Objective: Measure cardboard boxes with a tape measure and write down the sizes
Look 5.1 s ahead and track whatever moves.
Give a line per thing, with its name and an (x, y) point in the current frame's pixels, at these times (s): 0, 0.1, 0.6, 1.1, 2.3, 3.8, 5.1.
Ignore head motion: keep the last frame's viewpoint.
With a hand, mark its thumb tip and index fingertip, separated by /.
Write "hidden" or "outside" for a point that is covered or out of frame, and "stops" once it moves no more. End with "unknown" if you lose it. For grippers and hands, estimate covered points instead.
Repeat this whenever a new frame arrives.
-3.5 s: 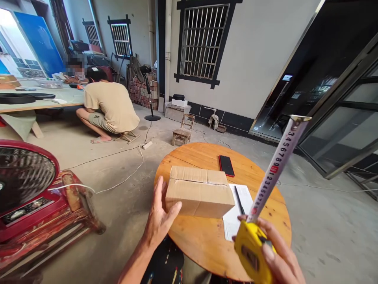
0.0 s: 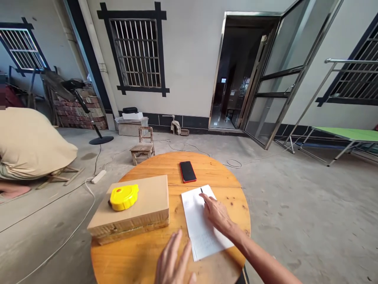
black pen: (203, 193) (210, 204) (235, 206) (239, 206) (262, 134) (221, 190) (207, 203)
right hand: (208, 206)/(200, 198) (214, 203)/(206, 201) (233, 204)/(227, 204) (237, 206)/(232, 203) (256, 126)/(249, 125) (212, 186)/(212, 190) (197, 203)/(195, 206)

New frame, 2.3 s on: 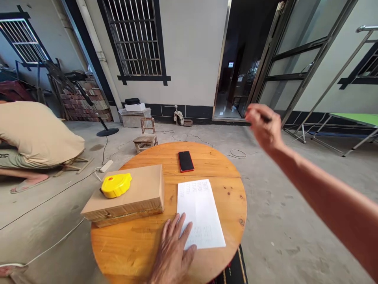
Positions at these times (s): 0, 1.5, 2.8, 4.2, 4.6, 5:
black pen: (263, 118) (215, 178) (199, 190) stops
left hand: (188, 243)/(191, 224) (188, 245)/(194, 224) (186, 208)/(190, 201) (186, 209)/(190, 206) stops
right hand: (256, 107)/(248, 107) (207, 174)/(207, 178) (191, 191)/(189, 194) stops

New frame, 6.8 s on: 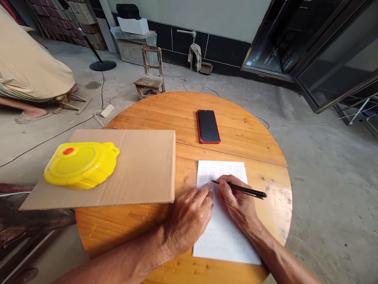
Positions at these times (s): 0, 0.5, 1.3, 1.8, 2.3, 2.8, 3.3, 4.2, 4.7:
black pen: (239, 189) (242, 188) (242, 187) (244, 187) (243, 186) (243, 186) (249, 186) (232, 186) (229, 187)
left hand: (208, 201)/(215, 195) (208, 201)/(215, 194) (208, 201)/(215, 195) (208, 202)/(216, 195) (209, 202)/(215, 196) (209, 203)/(216, 195) (208, 202)/(215, 195) (208, 202)/(217, 199) (199, 247)/(211, 229)
right hand: (222, 181)/(217, 184) (223, 180)/(219, 185) (223, 179)/(220, 184) (226, 179)/(222, 184) (225, 179)/(221, 183) (225, 179)/(221, 183) (229, 177)/(224, 182) (231, 180)/(220, 171) (258, 220)/(246, 203)

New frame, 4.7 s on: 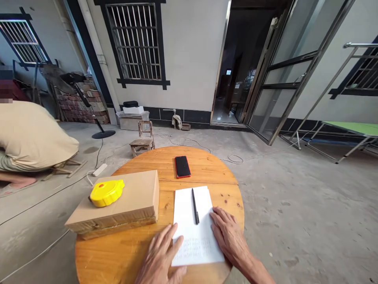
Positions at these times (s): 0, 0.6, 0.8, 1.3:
left hand: (177, 261)/(183, 238) (180, 255)/(186, 233) (181, 256)/(186, 232) (110, 265)/(106, 241)
right hand: (216, 223)/(209, 214) (215, 216)/(208, 210) (215, 216)/(209, 209) (213, 214)/(211, 209)

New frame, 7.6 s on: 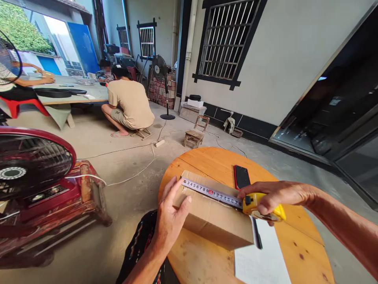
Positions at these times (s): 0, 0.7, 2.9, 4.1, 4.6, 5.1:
brown cardboard box: (214, 211) (215, 210) (210, 216) (204, 204) (209, 203) (209, 203)
yellow tape measure: (261, 206) (281, 211) outside outside outside outside
left hand: (186, 196)/(182, 180) (187, 196)/(182, 182) (181, 215)/(170, 187) (177, 213)/(173, 193) (170, 211)/(159, 187) (172, 225)/(173, 212)
right hand: (261, 210)/(237, 200) (278, 216)/(253, 209) outside/(273, 268) (230, 260)/(205, 259) outside/(209, 277) outside/(224, 272)

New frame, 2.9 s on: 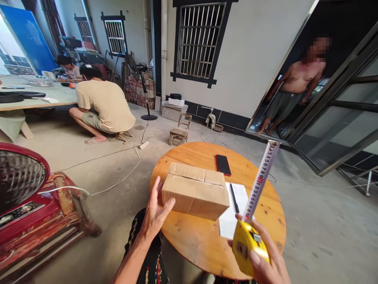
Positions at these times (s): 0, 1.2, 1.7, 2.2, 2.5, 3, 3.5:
brown cardboard box: (196, 192) (191, 184) (193, 181) stops
yellow tape measure: (249, 248) (206, 240) (212, 246) (221, 256) (205, 206) (189, 168) (189, 168)
left hand: (173, 196)/(160, 178) (169, 196)/(164, 182) (163, 195)/(151, 178) (166, 202)/(166, 195) (175, 209)/(177, 191) (171, 192)/(172, 181) (207, 225)/(215, 213)
right hand: (246, 240)/(242, 218) (211, 215)/(195, 222) (213, 250)/(198, 232) outside/(209, 229) (200, 222)/(196, 193) (216, 181)/(211, 178) (242, 205)/(235, 197)

